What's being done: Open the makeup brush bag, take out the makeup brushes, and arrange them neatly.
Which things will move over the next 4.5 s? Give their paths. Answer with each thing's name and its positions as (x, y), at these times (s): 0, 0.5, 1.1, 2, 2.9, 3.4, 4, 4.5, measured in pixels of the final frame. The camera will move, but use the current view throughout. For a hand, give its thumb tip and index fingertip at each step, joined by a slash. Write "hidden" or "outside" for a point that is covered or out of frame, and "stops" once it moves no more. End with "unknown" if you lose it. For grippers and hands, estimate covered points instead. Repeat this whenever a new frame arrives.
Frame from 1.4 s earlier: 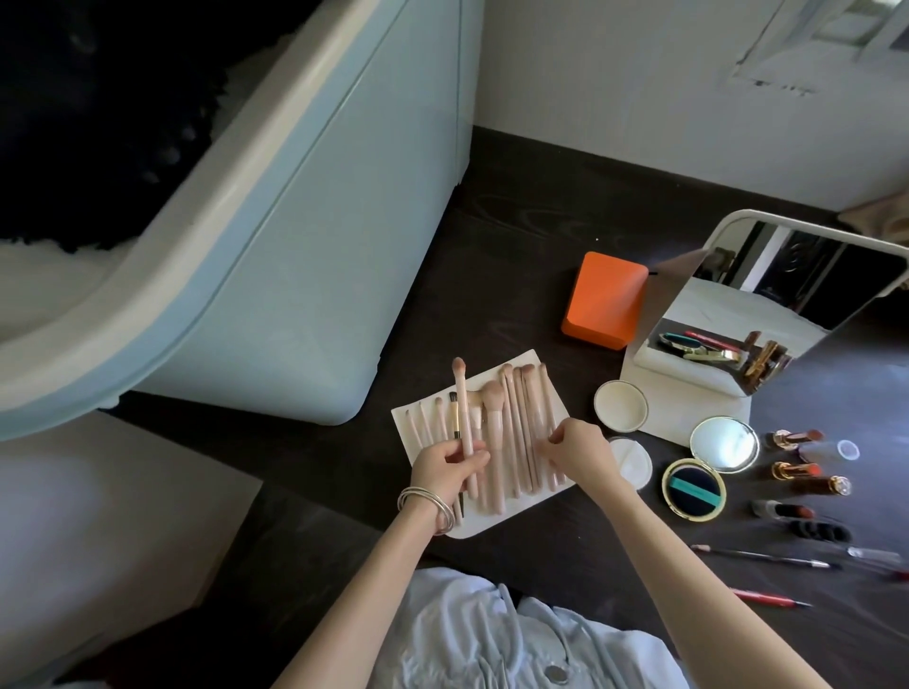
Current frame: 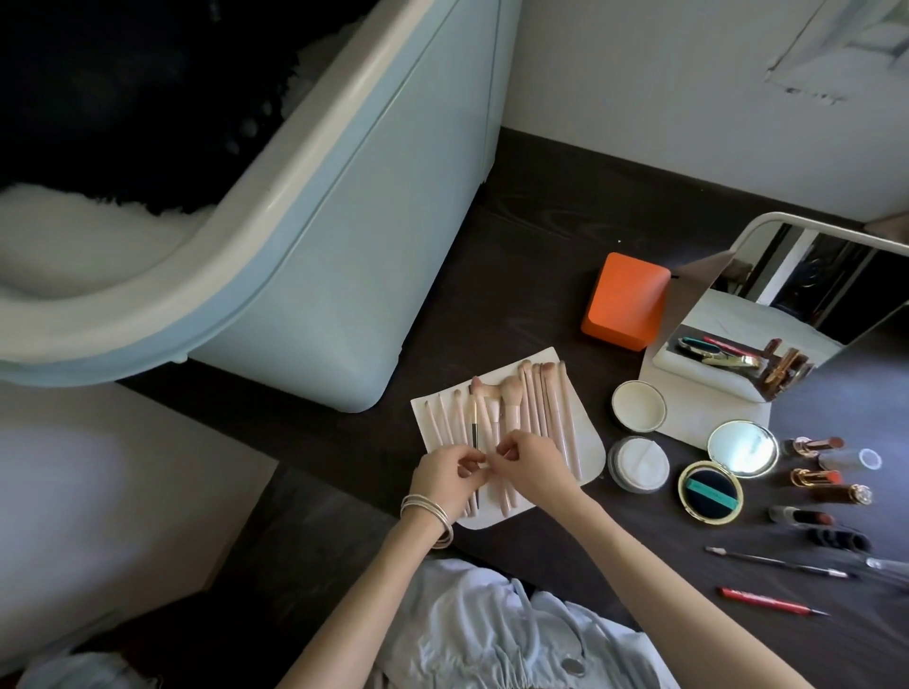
left hand: (489, 466)/(481, 463) (481, 441)/(452, 425) (465, 440)/(455, 440) (463, 459)/(465, 434) (462, 452)/(461, 426) (491, 470)/(494, 440) (484, 471)/(493, 431) (488, 459)/(494, 429)
right hand: (487, 450)/(497, 455) (489, 442)/(502, 462) (487, 444)/(497, 455) (481, 453)/(468, 429) (489, 452)/(478, 419) (508, 456)/(506, 444) (505, 446)/(500, 429) (512, 449)/(511, 425)

